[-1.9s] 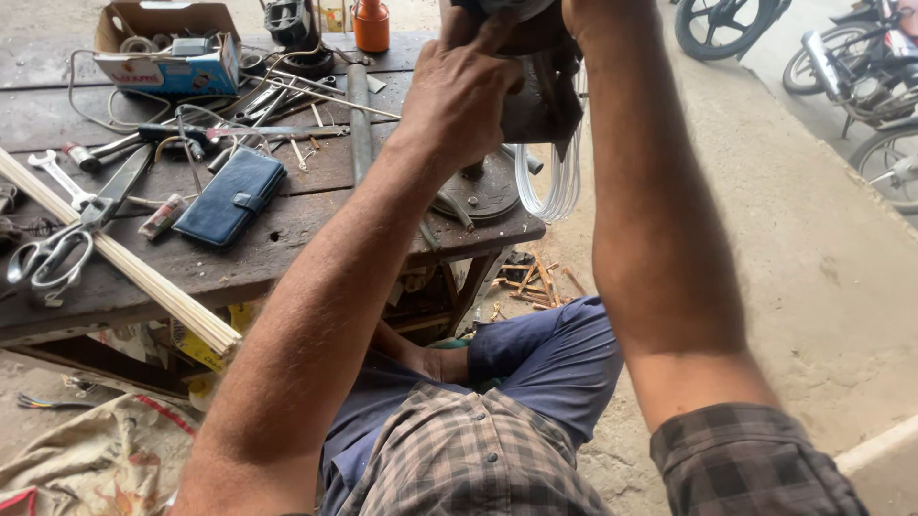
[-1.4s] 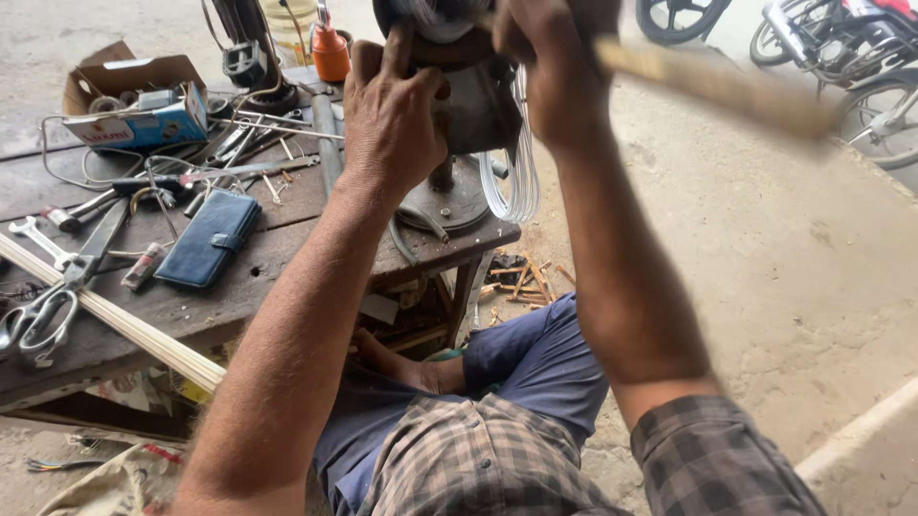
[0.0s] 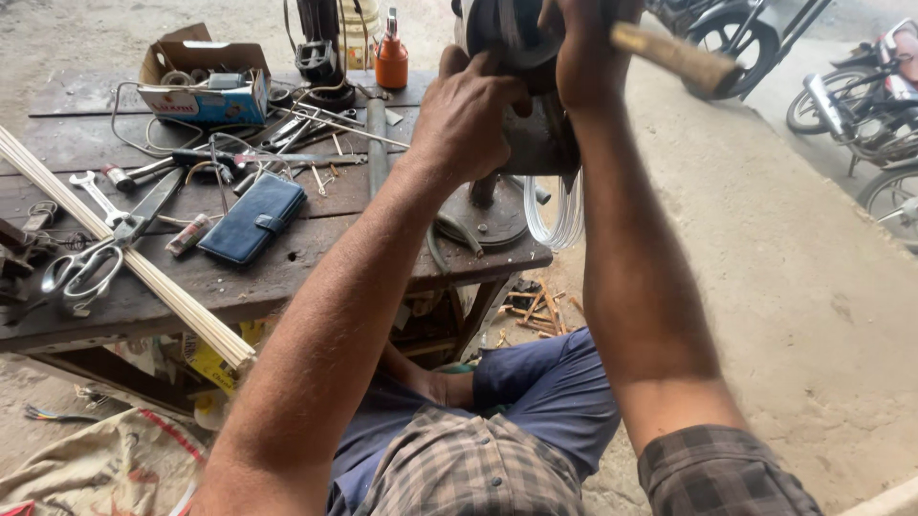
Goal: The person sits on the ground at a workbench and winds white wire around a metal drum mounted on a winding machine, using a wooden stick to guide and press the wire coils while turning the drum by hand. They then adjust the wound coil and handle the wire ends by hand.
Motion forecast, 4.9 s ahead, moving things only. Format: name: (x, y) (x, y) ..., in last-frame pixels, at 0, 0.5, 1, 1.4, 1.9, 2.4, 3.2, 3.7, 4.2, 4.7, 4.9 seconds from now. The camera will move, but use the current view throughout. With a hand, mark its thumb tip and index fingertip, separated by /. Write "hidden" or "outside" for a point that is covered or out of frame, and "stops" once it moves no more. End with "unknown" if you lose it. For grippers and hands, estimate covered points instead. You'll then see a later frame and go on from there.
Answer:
long flat wooden stick: (634, 40) (676, 130) (667, 153) (740, 244) (641, 160) (674, 202) (704, 210) (670, 141) (640, 154) (679, 193) (689, 170)
left hand: (481, 136)/(520, 108) (481, 139)/(521, 112) (485, 132)/(513, 105) (577, 132)/(582, 65) (556, 113)/(559, 31) (561, 122)/(535, 94) (541, 111)/(523, 34) (525, 113)/(517, 98) (520, 117)/(499, 129) (526, 122)/(513, 108) (532, 113)/(524, 96)
right hand: outside/(562, 4) (603, 54)/(592, 75) (640, 65)/(603, 95) (745, 168)/(680, 171) (715, 237)/(666, 225) (750, 306)/(692, 289) (807, 354)/(735, 319) (742, 234)/(683, 220) (674, 223)/(621, 241) (761, 280)/(704, 281) (786, 247)/(717, 246)

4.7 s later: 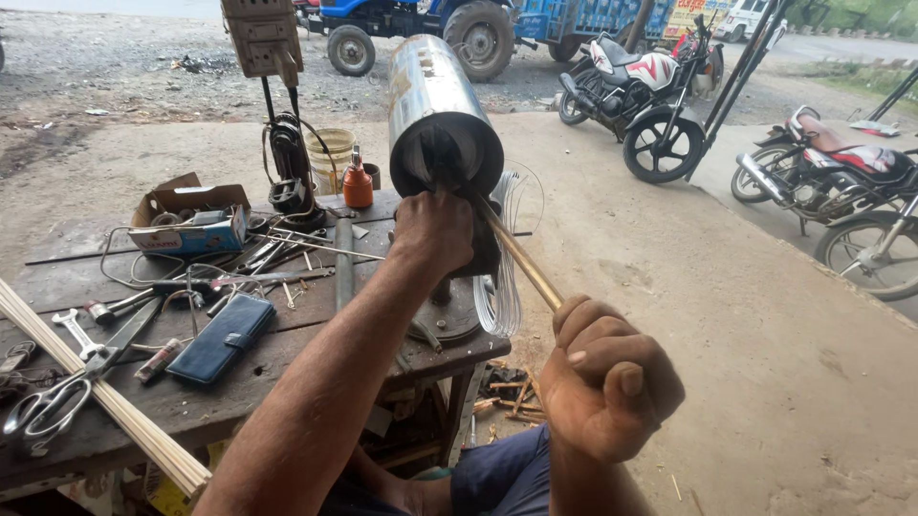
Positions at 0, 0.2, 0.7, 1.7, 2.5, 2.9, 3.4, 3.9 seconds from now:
long flat wooden stick: (549, 294) (552, 275) (568, 275) (512, 217) (477, 180) (465, 167) (577, 280) (535, 230)
left hand: (457, 236)/(445, 226) (462, 228)/(454, 215) (474, 206)/(461, 194) (485, 233)/(476, 221) (482, 210)/(469, 182) (480, 214)/(473, 207) (470, 259)/(462, 250) (459, 248)/(452, 232)
right hand: (624, 362)/(587, 366) (633, 332)/(591, 335) (657, 340)/(613, 343) (591, 219)/(560, 234) (459, 176)/(464, 194) (465, 168)/(471, 188) (685, 389)/(630, 372) (602, 261)/(563, 263)

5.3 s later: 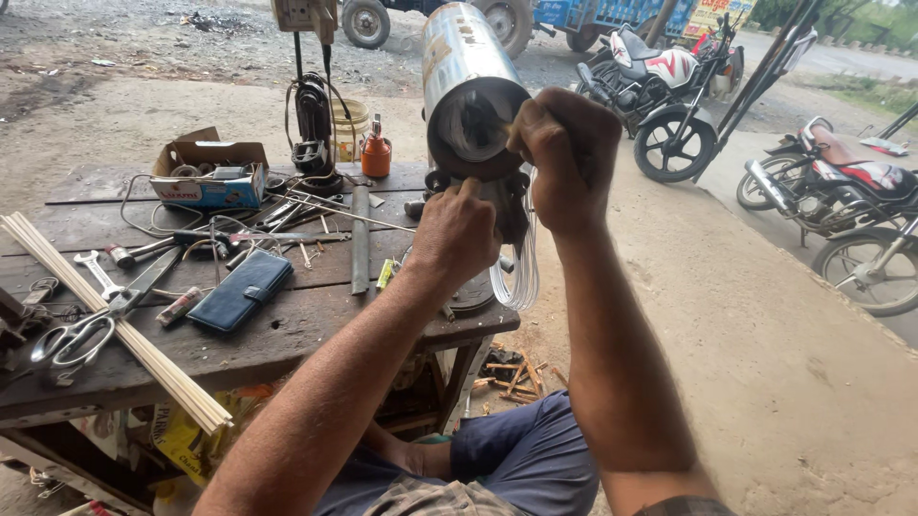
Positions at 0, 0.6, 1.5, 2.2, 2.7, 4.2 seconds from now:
long flat wooden stick: (519, 136) (563, 181) (563, 173) (557, 181) (542, 160) (549, 148)
left hand: (487, 233)/(476, 227) (495, 206)/(487, 197) (499, 208)/(491, 195) (512, 207)/(496, 181) (518, 204)/(501, 184) (506, 212)/(490, 193)
right hand: (535, 112)/(524, 147) (634, 167)/(608, 202) (621, 194)/(591, 205) (650, 174)/(618, 198) (611, 129)/(590, 165) (615, 121)/(592, 163)

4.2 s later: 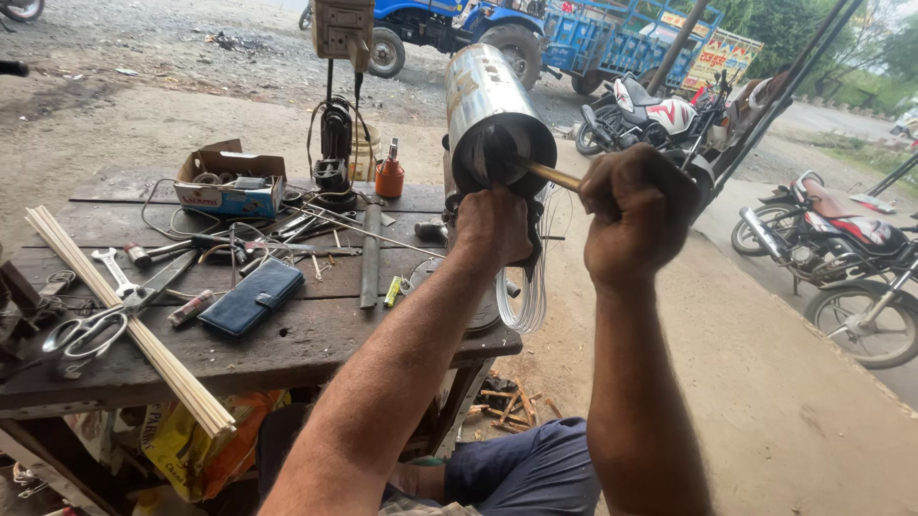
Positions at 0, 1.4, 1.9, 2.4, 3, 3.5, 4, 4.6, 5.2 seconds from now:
long flat wooden stick: (571, 182) (583, 206) (587, 209) (581, 205) (558, 175) (569, 177) (593, 200) (579, 187) (533, 158)
left hand: (517, 240)/(502, 220) (504, 255)/(497, 249) (505, 255)/(494, 253) (505, 254)/(493, 253) (503, 255)/(494, 243) (524, 210)/(508, 196) (527, 196)/(511, 190) (534, 204)/(519, 200) (535, 214)/(519, 206)
right hand: (635, 162)/(610, 198) (647, 214)/(616, 236) (655, 214)/(626, 237) (639, 207)/(615, 232) (581, 159)/(566, 185) (608, 155)/(601, 149) (648, 216)/(618, 235) (645, 173)/(630, 204) (512, 123)/(509, 137)

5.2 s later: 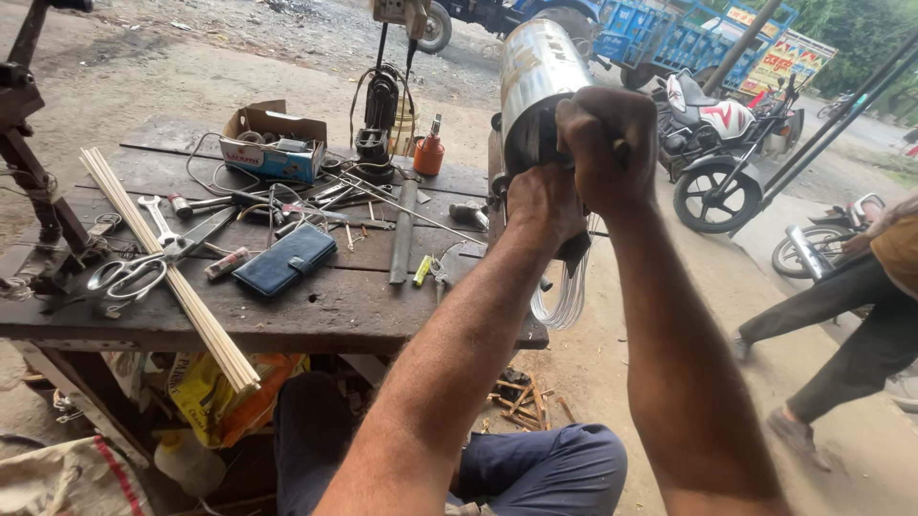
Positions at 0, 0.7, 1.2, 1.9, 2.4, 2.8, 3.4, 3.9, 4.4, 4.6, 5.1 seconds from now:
long flat wooden stick: (595, 146) (686, 215) (639, 175) (672, 207) (638, 184) (662, 189) (652, 169) (612, 161) (683, 230) (669, 254) (639, 271)
left hand: (582, 208)/(566, 198) (550, 235)/(539, 231) (560, 188)/(546, 190) (555, 202)/(547, 194) (556, 217)/(550, 199) (563, 226)/(551, 203) (570, 228)/(559, 208) (569, 227)/(558, 210) (559, 244)/(554, 234) (585, 239)/(583, 228) (649, 261)/(593, 244)
right hand: (578, 105)/(571, 121) (790, 268)/(729, 262) (676, 194)/(649, 201) (724, 230)/(687, 235) (687, 192)/(667, 216) (728, 204)/(691, 211) (759, 164)/(695, 206) (614, 128)/(602, 137) (782, 303)/(755, 295) (786, 344)/(745, 326) (759, 356)/(707, 337)

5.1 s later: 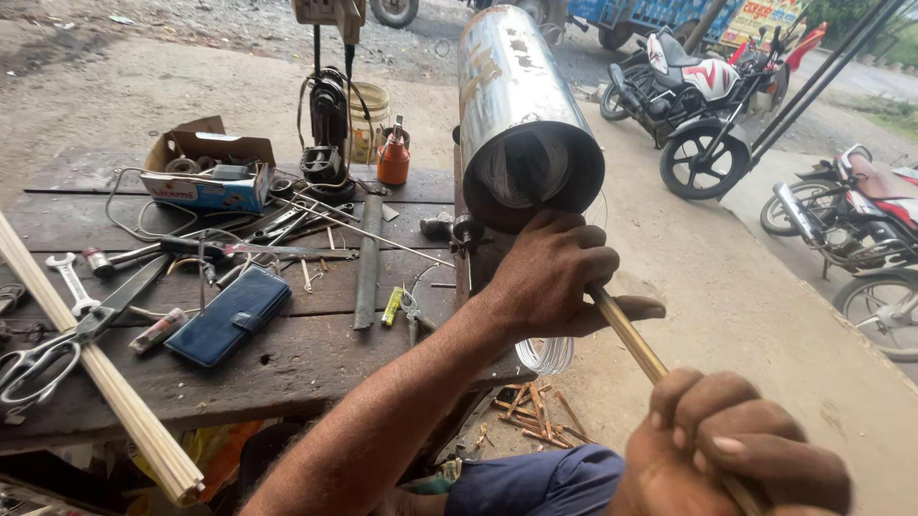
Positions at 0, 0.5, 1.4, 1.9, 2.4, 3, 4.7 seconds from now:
long flat wooden stick: (638, 348) (673, 347) (728, 461) (549, 515) (661, 511) outside hidden
shiny metal drum with white wire windings: (524, 120) (524, 120) (524, 120) (515, 136) (494, 166) (503, 173) (482, 160)
left hand: (648, 315)/(578, 292) (659, 263)/(590, 292) (610, 369)/(596, 310) (482, 136)/(503, 87) (470, 120)/(449, 108) (484, 214)/(474, 184) (466, 196)/(460, 188)
right hand: (811, 494)/(732, 444) (879, 422)/(824, 436) outside (615, 484)/(564, 497) outside outside unknown

